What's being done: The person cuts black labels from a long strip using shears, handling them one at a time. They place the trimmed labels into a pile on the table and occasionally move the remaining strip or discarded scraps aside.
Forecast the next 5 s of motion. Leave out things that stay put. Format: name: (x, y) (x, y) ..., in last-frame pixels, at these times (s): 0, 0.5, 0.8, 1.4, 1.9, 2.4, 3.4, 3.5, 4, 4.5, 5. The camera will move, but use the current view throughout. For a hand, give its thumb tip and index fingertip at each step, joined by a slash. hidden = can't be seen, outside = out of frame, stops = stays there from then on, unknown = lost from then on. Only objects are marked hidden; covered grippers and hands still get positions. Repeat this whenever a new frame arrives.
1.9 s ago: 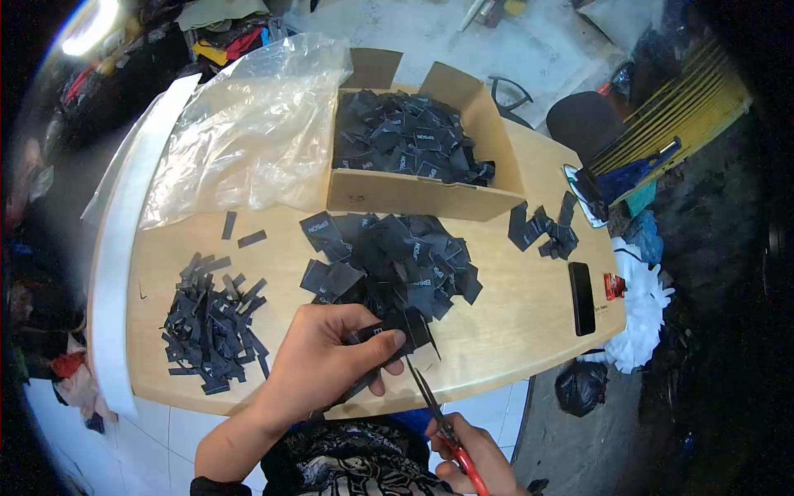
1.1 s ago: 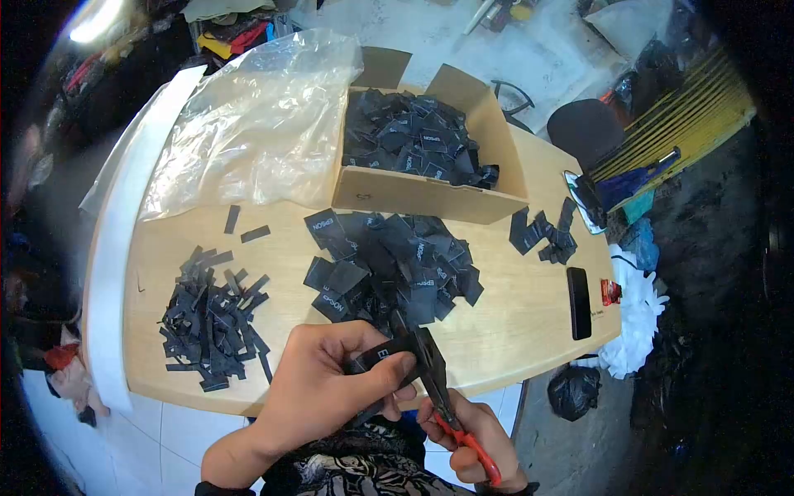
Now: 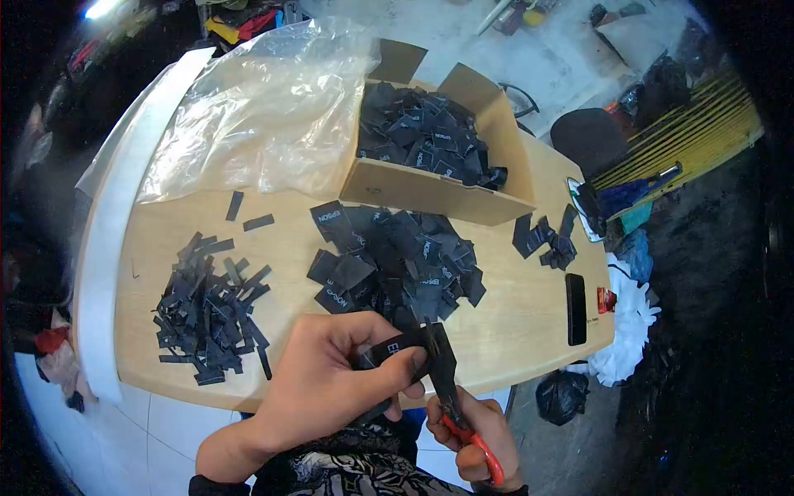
orange-handled shears: (455, 414) (451, 400) (439, 379) (433, 356) (511, 327) (542, 321) (535, 315) (537, 312) (507, 347) (460, 408) (451, 390)
black Epson label strip: (397, 348) (388, 328) (379, 309) (380, 293) (420, 344) (420, 346) (429, 344) (428, 341) (397, 313) (395, 316) (384, 311)
left hand: (420, 357)/(409, 366) (415, 334)/(406, 345) (410, 310)/(402, 325) (401, 294)/(393, 307) (438, 363)/(439, 308) (431, 366)/(424, 370) (442, 358)/(434, 367) (442, 361)/(436, 369) (416, 323)/(414, 332) (415, 323)/(411, 332) (406, 319)/(405, 329)
right hand: (441, 448)/(433, 407) (444, 427)/(432, 403) (424, 392)/(429, 390) (419, 367)/(423, 372) (456, 346)/(476, 325) (485, 336)/(511, 310) (479, 346)/(504, 316) (478, 339)/(502, 312) (469, 374)/(485, 347) (469, 451)/(438, 408) (462, 435)/(433, 397)

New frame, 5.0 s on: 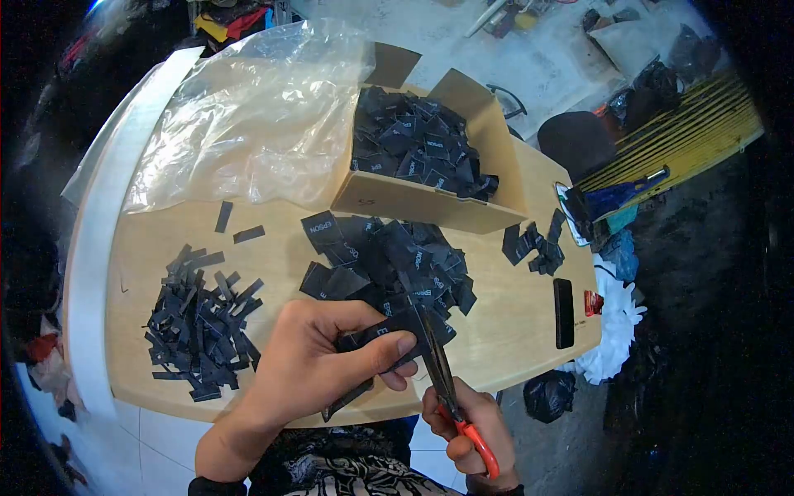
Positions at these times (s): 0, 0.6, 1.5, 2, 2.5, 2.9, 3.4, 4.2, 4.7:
orange-handled shears: (450, 404) (448, 404) (449, 396) (449, 362) (514, 334) (569, 336) (556, 344) (464, 414) (463, 408)
black Epson label strip: (385, 332) (380, 332) (379, 330) (377, 315) (420, 366) (454, 374) (437, 352) (416, 353) (410, 349)
left hand: (407, 341)/(405, 349) (405, 341)/(401, 350) (401, 339)/(398, 347) (398, 317)/(398, 332) (441, 380)/(435, 380) (455, 383)/(445, 389) (451, 364)/(440, 376) (442, 362)/(428, 381) (432, 363)/(419, 372)
right hand: (465, 450)/(431, 408) (431, 441)/(433, 408) (413, 420)/(433, 400) (443, 376)/(438, 377) (461, 352)/(481, 327) (517, 353)/(542, 330) (517, 361)/(529, 342) (467, 469)/(441, 416) (470, 457)/(440, 415)

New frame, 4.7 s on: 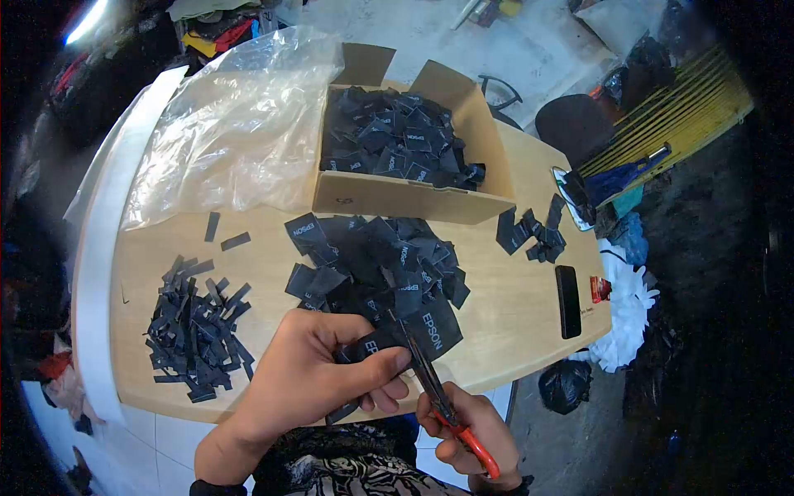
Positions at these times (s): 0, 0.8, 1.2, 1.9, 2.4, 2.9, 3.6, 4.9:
orange-handled shears: (443, 405) (434, 402) (433, 401) (432, 367) (503, 365) (558, 346) (475, 388) (435, 402)
black Epson label strip: (378, 345) (370, 342) (358, 340) (354, 312) (403, 376) (428, 377) (375, 327) (374, 335)
left hand: (400, 359)/(389, 368) (398, 358)/(384, 365) (389, 354)/(377, 364) (380, 319)/(373, 338) (421, 387)/(420, 377) (434, 388)/(429, 399) (384, 338)/(381, 352) (393, 347)/(387, 358)
right hand: (442, 458)/(425, 413) (414, 443)/(425, 412) (399, 438)/(411, 404) (399, 395)/(419, 382) (429, 387)/(465, 346) (503, 359)/(523, 339) (440, 413)/(458, 389) (417, 439)/(421, 413)

